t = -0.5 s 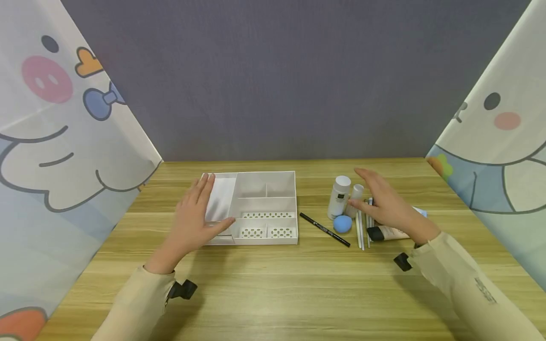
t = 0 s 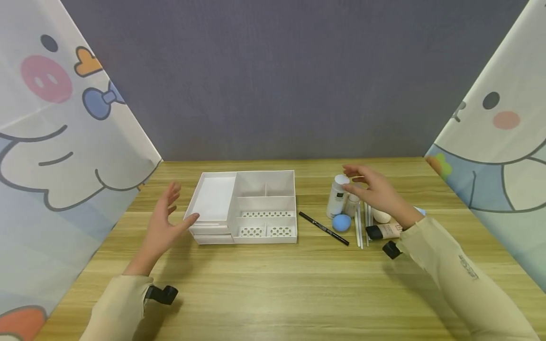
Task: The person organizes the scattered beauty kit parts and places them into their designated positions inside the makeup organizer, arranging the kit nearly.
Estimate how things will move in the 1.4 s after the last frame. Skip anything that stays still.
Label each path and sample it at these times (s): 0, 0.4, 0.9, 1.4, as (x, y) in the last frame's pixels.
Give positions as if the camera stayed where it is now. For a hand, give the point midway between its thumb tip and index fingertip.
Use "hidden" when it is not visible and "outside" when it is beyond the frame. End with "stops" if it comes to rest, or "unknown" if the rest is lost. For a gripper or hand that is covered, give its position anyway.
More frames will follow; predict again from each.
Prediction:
left hand: (180, 200) (181, 210) (185, 216) (186, 216)

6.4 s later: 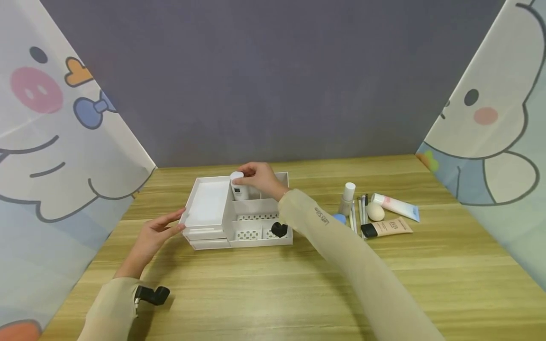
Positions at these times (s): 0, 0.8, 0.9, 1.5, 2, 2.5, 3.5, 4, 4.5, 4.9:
right hand: (231, 177) (234, 169) (236, 166) (257, 157) (284, 155) (314, 157) (350, 177) (353, 188) (353, 189) (350, 182)

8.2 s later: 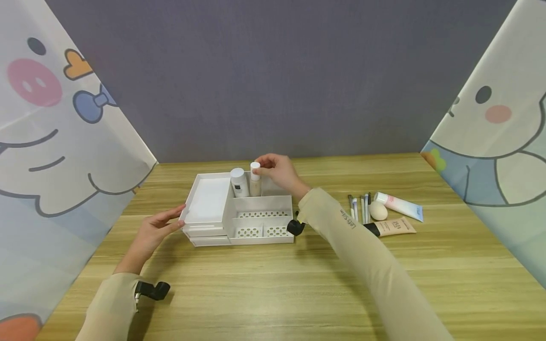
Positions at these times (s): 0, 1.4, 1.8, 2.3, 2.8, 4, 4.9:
right hand: (252, 168) (251, 180) (264, 170) (295, 164) (329, 163) (399, 188) (421, 210)

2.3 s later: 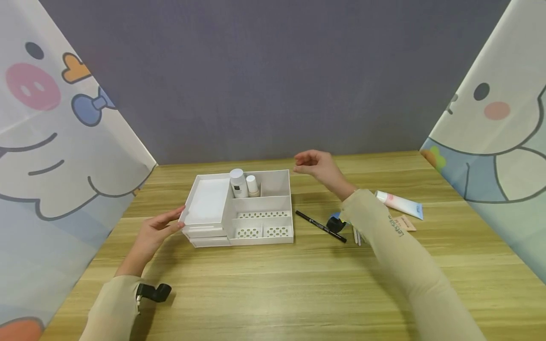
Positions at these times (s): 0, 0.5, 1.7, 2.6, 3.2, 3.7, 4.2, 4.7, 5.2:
white, pink and blue tube: (400, 204) (400, 204) (400, 204) (400, 204) (398, 204) (399, 204) (398, 195) (392, 188) (386, 177)
right hand: (294, 164) (329, 162) (399, 186) (421, 208) (421, 213) (423, 208) (424, 196) (418, 180) (411, 165)

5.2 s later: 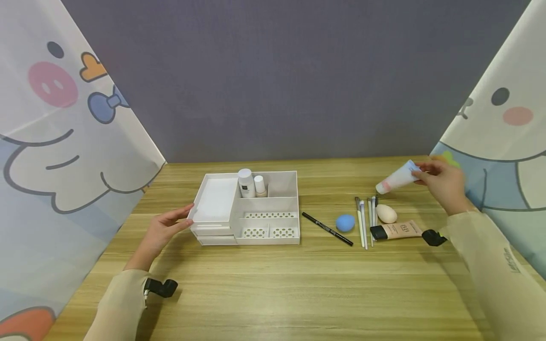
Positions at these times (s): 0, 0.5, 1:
white, pink and blue tube: (398, 178) (381, 168) (360, 165)
right hand: (420, 169) (404, 155) (377, 150)

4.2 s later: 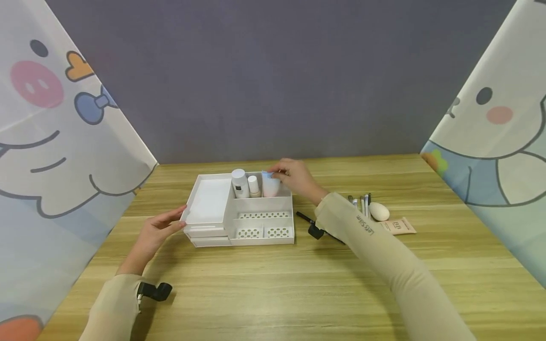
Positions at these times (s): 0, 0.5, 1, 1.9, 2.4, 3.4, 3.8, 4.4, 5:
right hand: (268, 175) (266, 180) (269, 174) (308, 168) (337, 172) (392, 193) (407, 210) (412, 229) (414, 229)

